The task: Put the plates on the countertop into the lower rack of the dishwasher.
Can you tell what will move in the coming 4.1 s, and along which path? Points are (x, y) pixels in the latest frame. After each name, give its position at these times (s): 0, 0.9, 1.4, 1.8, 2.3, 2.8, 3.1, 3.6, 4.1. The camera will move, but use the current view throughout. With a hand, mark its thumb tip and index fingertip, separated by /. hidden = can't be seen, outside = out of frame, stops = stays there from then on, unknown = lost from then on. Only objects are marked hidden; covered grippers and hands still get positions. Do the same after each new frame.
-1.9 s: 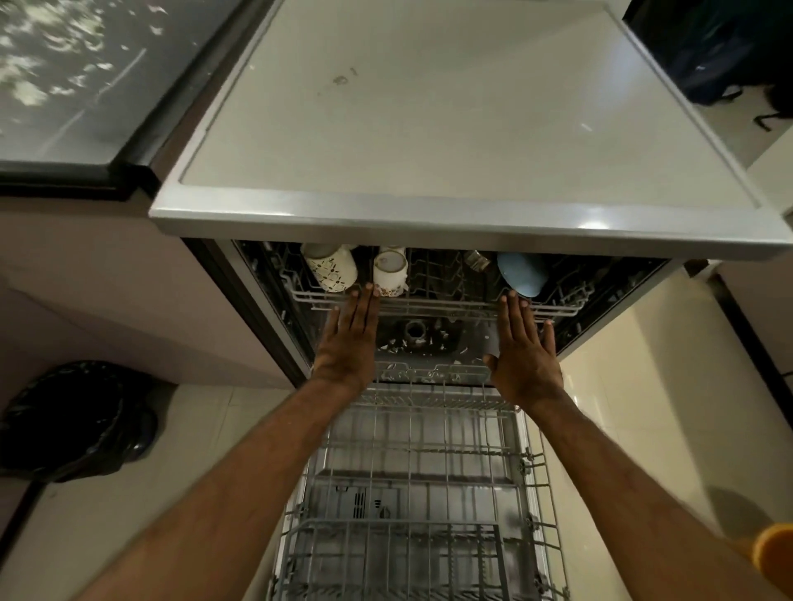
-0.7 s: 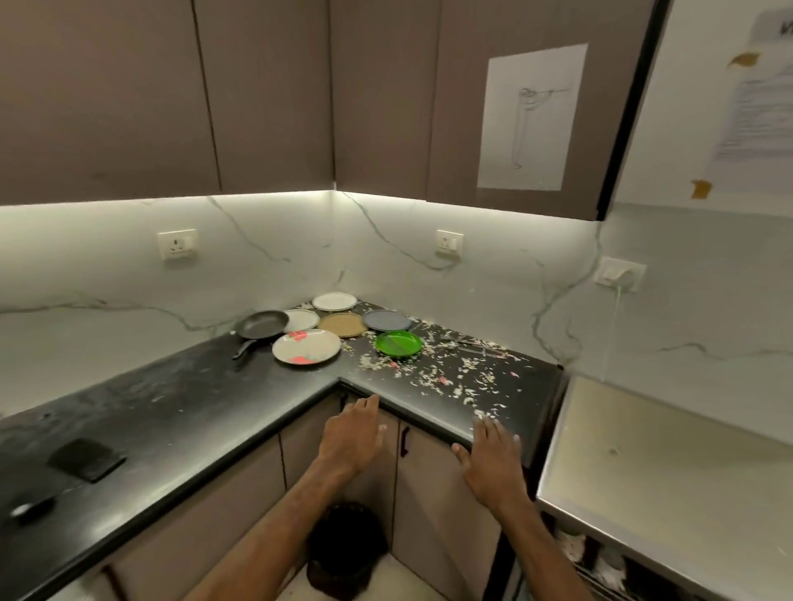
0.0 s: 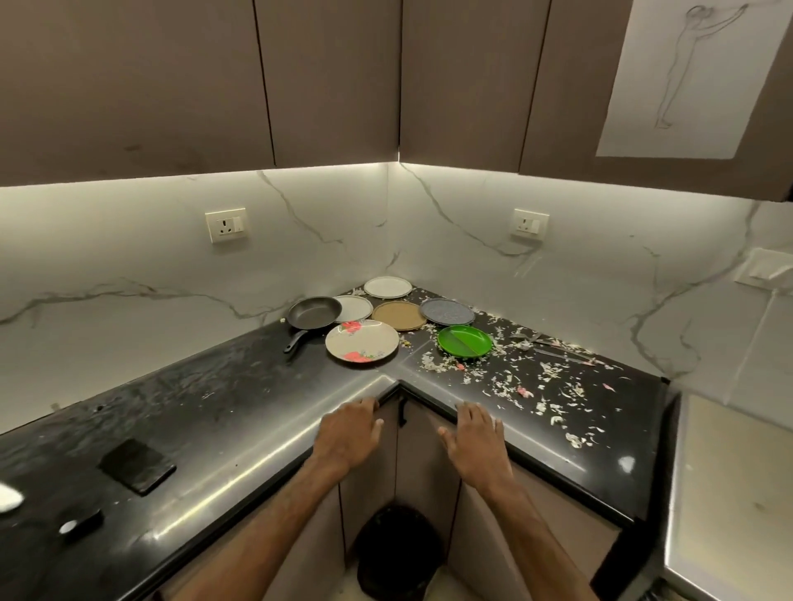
grey speckled plate: (447, 312) (447, 312) (447, 312) (447, 312) (446, 311) (436, 311) (430, 315) (426, 303) (465, 335)
left hand: (383, 416)/(378, 406) (403, 349)/(399, 345) (413, 320)/(411, 313) (418, 310)/(413, 302) (427, 322)/(422, 315) (423, 325)/(418, 321) (418, 327)/(411, 322) (413, 322)/(408, 319) (438, 330)/(442, 326)
right hand: (441, 425)/(459, 399) (434, 371)/(444, 359) (443, 332)/(453, 327) (466, 312)/(471, 314) (468, 314)/(480, 314) (456, 314)/(472, 315) (452, 312)/(460, 315) (446, 297)/(446, 294) (482, 350)/(488, 347)

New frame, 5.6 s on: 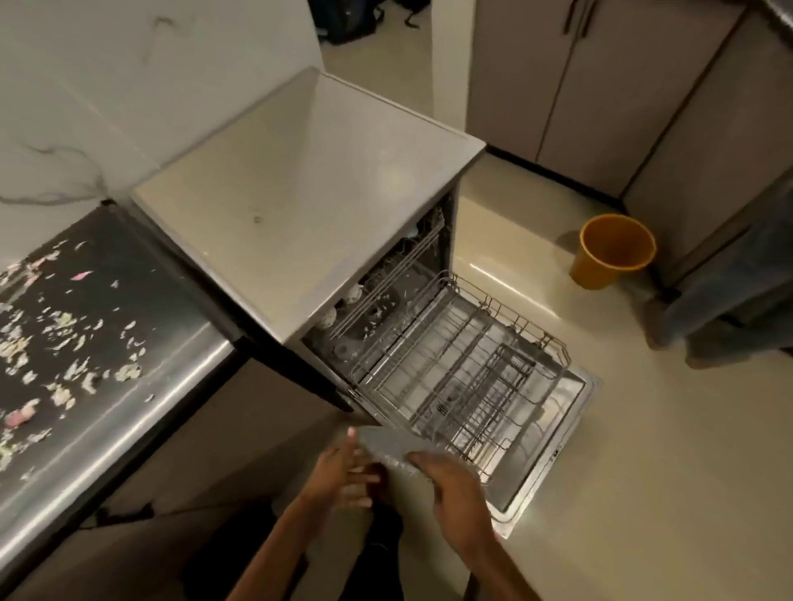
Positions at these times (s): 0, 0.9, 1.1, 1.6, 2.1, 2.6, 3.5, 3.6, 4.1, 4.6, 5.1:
grey speckled plate: (396, 449) (378, 398) (382, 396) (380, 401) (384, 393) (387, 393) (384, 386) stops
left hand: (355, 432)/(369, 448) (355, 389)/(357, 388) (360, 384)/(363, 384) (355, 393)/(358, 392) (362, 382)/(364, 383) (363, 379)/(363, 382) (354, 374)/(356, 372) (347, 378)/(351, 379) (116, 390)/(132, 395) outside outside
right hand: (435, 483)/(406, 455) (409, 416)/(413, 421) (404, 416)/(408, 420) (404, 419)/(403, 421) (406, 411)/(403, 415) (410, 406)/(404, 418) (414, 406)/(408, 416) (408, 405)/(401, 416) (219, 386)/(217, 403) outside outside

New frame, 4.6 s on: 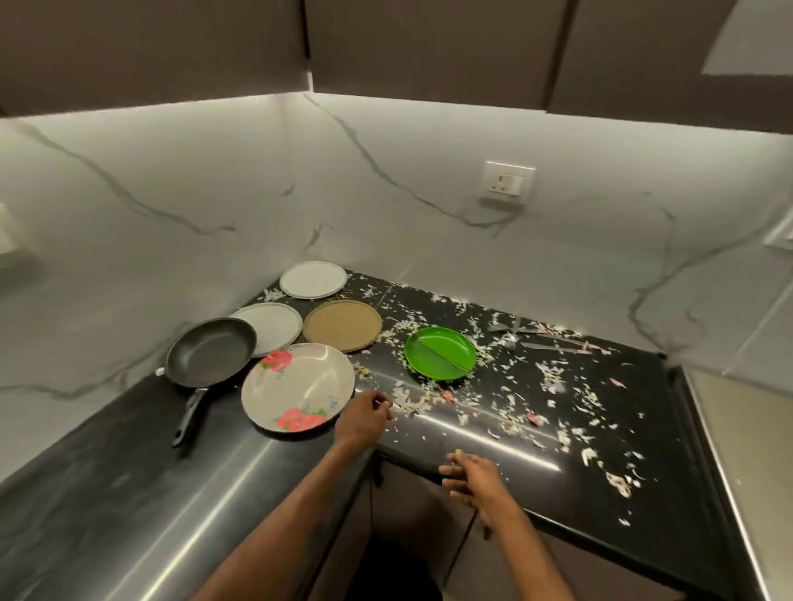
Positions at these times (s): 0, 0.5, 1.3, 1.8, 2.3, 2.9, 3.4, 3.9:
tan speckled plate: (342, 326) (342, 326) (344, 324) (346, 308) (365, 321) (471, 406) outside outside
left hand: (388, 405)/(391, 408) (330, 406)/(329, 396) (324, 415)/(310, 391) (323, 412)/(309, 389) (324, 418)/(311, 405) (422, 414)/(425, 407) (605, 597)/(630, 595) outside
right hand: (459, 453)/(447, 462) (397, 391)/(391, 397) (368, 323)/(376, 304) (366, 288)/(364, 289) (382, 319)/(381, 310) (529, 431)/(525, 420) outside outside

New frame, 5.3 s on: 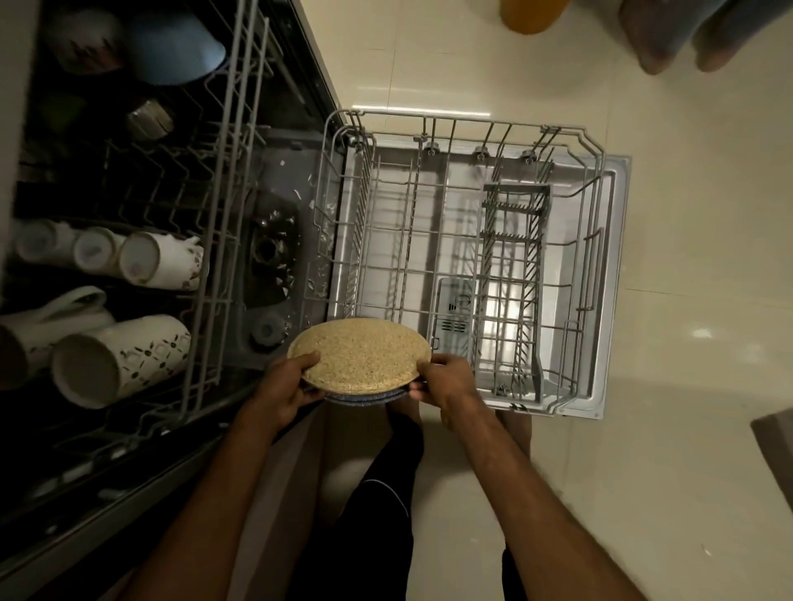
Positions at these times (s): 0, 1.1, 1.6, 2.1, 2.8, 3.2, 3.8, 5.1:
left hand: (323, 359)/(322, 354) (304, 361)/(301, 351) (308, 412)/(317, 409) unknown
right hand: (423, 365)/(424, 363) (427, 378)/(422, 372) (395, 412)/(388, 411) unknown

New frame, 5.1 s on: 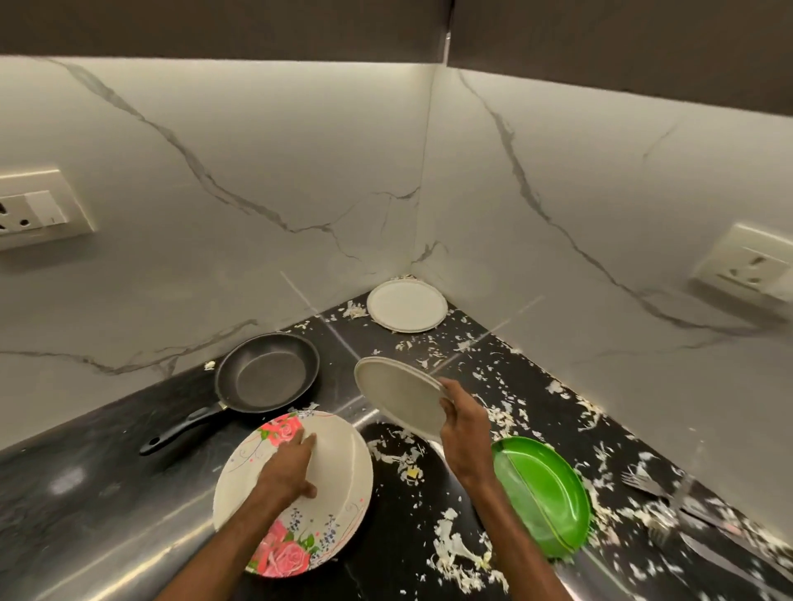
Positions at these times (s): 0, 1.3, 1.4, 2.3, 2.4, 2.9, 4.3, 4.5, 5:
white rimmed plate: (404, 398) outside hidden outside outside outside hidden hidden hidden
left hand: (310, 491)/(308, 428) outside unknown

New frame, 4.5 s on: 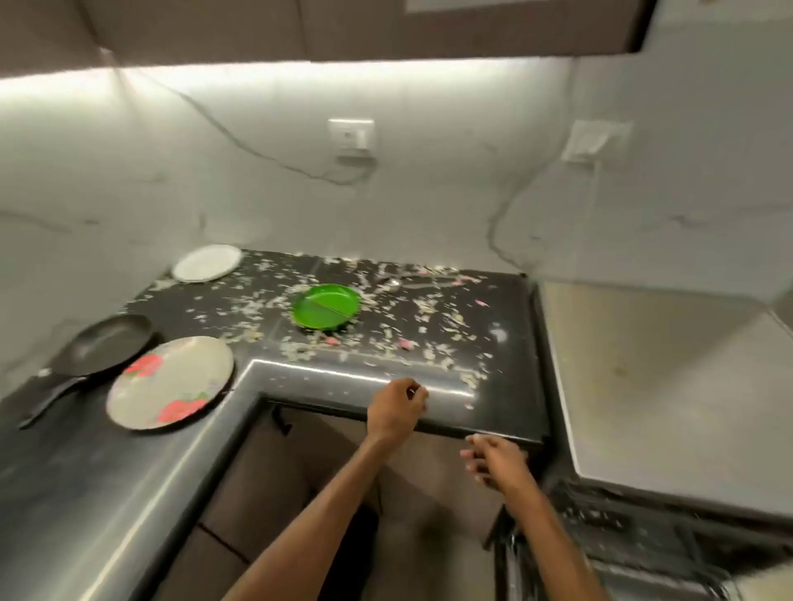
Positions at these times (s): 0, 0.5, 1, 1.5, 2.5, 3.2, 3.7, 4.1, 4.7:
white rimmed plate: (207, 263) (207, 263) (207, 263) (207, 263) (240, 304) (235, 276) (286, 277) (397, 334) (580, 566)
left hand: (420, 388)/(419, 401) (188, 354)/(191, 360) (215, 364)/(178, 355) (220, 347)/(183, 340) (221, 348)/(184, 339) (220, 347)/(180, 340) (233, 302)/(242, 305) (332, 341)/(334, 339) (537, 497)/(547, 514)
right hand: (473, 443)/(462, 447) (242, 367)/(233, 374) (231, 321)/(226, 326) (236, 278)/(237, 275) (257, 282)/(263, 266) (236, 243)/(234, 238) (307, 260)/(311, 257) (437, 345)/(438, 340) outside

